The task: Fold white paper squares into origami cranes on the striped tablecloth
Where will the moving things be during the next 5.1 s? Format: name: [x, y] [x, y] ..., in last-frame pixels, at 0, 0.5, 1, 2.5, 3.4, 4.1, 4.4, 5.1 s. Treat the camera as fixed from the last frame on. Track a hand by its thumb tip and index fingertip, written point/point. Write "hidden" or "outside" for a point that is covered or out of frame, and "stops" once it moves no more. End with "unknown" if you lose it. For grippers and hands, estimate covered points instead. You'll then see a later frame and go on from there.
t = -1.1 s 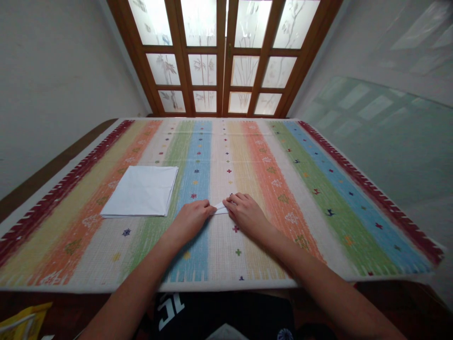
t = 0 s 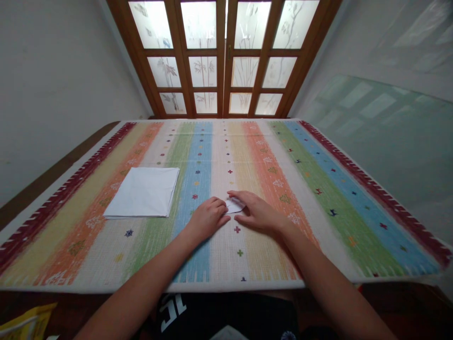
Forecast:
white folded paper crane: [232, 206] [232, 206] [228, 192] [224, 193] stops
left hand: [229, 218]/[226, 216] [229, 216]/[225, 216] [224, 198]/[218, 203] [227, 201]/[223, 201] [228, 204]/[224, 201] [223, 200]/[223, 199] [224, 201]/[223, 200] [226, 205]/[225, 200]
right hand: [237, 215]/[226, 194] [234, 212]/[231, 195] [226, 204]/[228, 202] [227, 201]/[226, 199] [228, 201]/[226, 201] [231, 198]/[226, 200] [231, 200]/[230, 201] [233, 204]/[228, 205]

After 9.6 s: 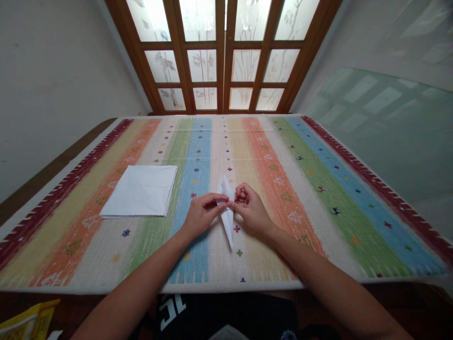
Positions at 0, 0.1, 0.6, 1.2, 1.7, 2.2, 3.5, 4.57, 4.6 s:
white folded paper crane: [227, 208] [227, 209] [225, 206] [226, 191] [219, 196] [224, 191] stops
left hand: [228, 204]/[229, 202] [229, 204]/[228, 201] [224, 203]/[224, 199] [224, 199]/[226, 195] [219, 195]/[212, 184] [221, 203]/[225, 193] [227, 204]/[224, 201] stops
right hand: [224, 203]/[239, 198] [223, 204]/[238, 198] [222, 207]/[233, 196] [225, 208]/[227, 201] [227, 207]/[222, 205] [230, 201]/[229, 203] [224, 205]/[225, 197] stops

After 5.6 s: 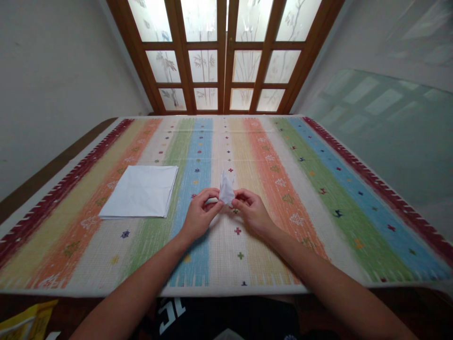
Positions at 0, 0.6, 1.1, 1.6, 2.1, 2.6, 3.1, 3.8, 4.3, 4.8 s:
white folded paper crane: [226, 192] [225, 193] [225, 197] [228, 206] [231, 209] [232, 213] [234, 214] [229, 207] [229, 208] [230, 211]
left hand: [223, 202]/[223, 201] [222, 204]/[222, 198] [222, 203]/[220, 200] [229, 210]/[225, 208] [236, 220]/[228, 213] [232, 223]/[222, 216] [238, 225]/[225, 214] [236, 227]/[221, 211] [233, 225]/[224, 213] [229, 226]/[227, 216]
right hand: [230, 202]/[230, 200] [228, 202]/[228, 201] [230, 204]/[226, 198] [228, 204]/[229, 202] [229, 200]/[232, 206] [229, 199]/[232, 209] [232, 196]/[234, 207] [233, 201]/[231, 190] [232, 202]/[235, 194] [232, 204]/[235, 199]

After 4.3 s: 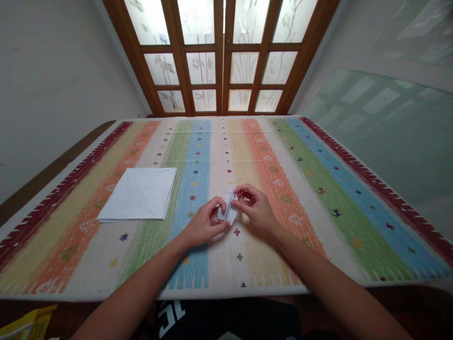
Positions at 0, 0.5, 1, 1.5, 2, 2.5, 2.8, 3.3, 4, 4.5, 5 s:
left hand: [232, 226]/[223, 214] [228, 227]/[225, 217] [227, 227]/[227, 220] [227, 225]/[228, 218] [225, 223]/[228, 216] [225, 221]/[229, 218] [228, 225]/[230, 220] [229, 217]/[225, 217] [225, 207]/[222, 201] [226, 206]/[221, 211] [217, 204]/[220, 207]
right hand: [231, 203]/[234, 195] [231, 204]/[234, 200] [235, 204]/[237, 205] [233, 203]/[234, 206] [233, 201]/[231, 201] [233, 203]/[232, 203] [235, 205]/[236, 207] [235, 201]/[234, 200] [230, 206]/[232, 208] [227, 206]/[228, 205] [233, 205]/[235, 197]

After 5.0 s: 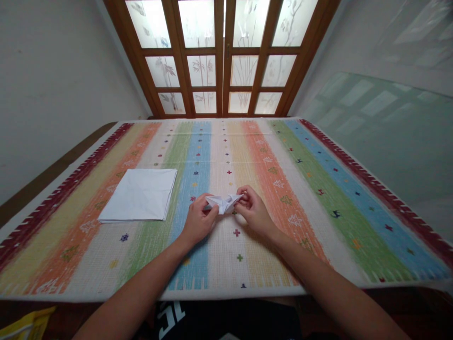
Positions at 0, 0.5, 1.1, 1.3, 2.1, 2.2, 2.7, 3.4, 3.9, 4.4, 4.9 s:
left hand: [217, 205]/[221, 208] [220, 208]/[219, 201] [214, 205]/[219, 197] [218, 205]/[221, 206] [224, 207]/[226, 205] [224, 206]/[225, 204] [220, 201]/[221, 198] [223, 204]/[220, 194] [220, 199]/[216, 199] [222, 203]/[223, 201] [219, 200]/[217, 198]
right hand: [233, 206]/[235, 198] [229, 204]/[232, 206] [234, 202]/[229, 190] [234, 200]/[232, 187] [233, 200]/[229, 201] [232, 198]/[231, 201] [230, 197]/[233, 195] [231, 201]/[235, 192] [234, 195]/[235, 191] [230, 201]/[232, 196] [232, 199]/[233, 190]

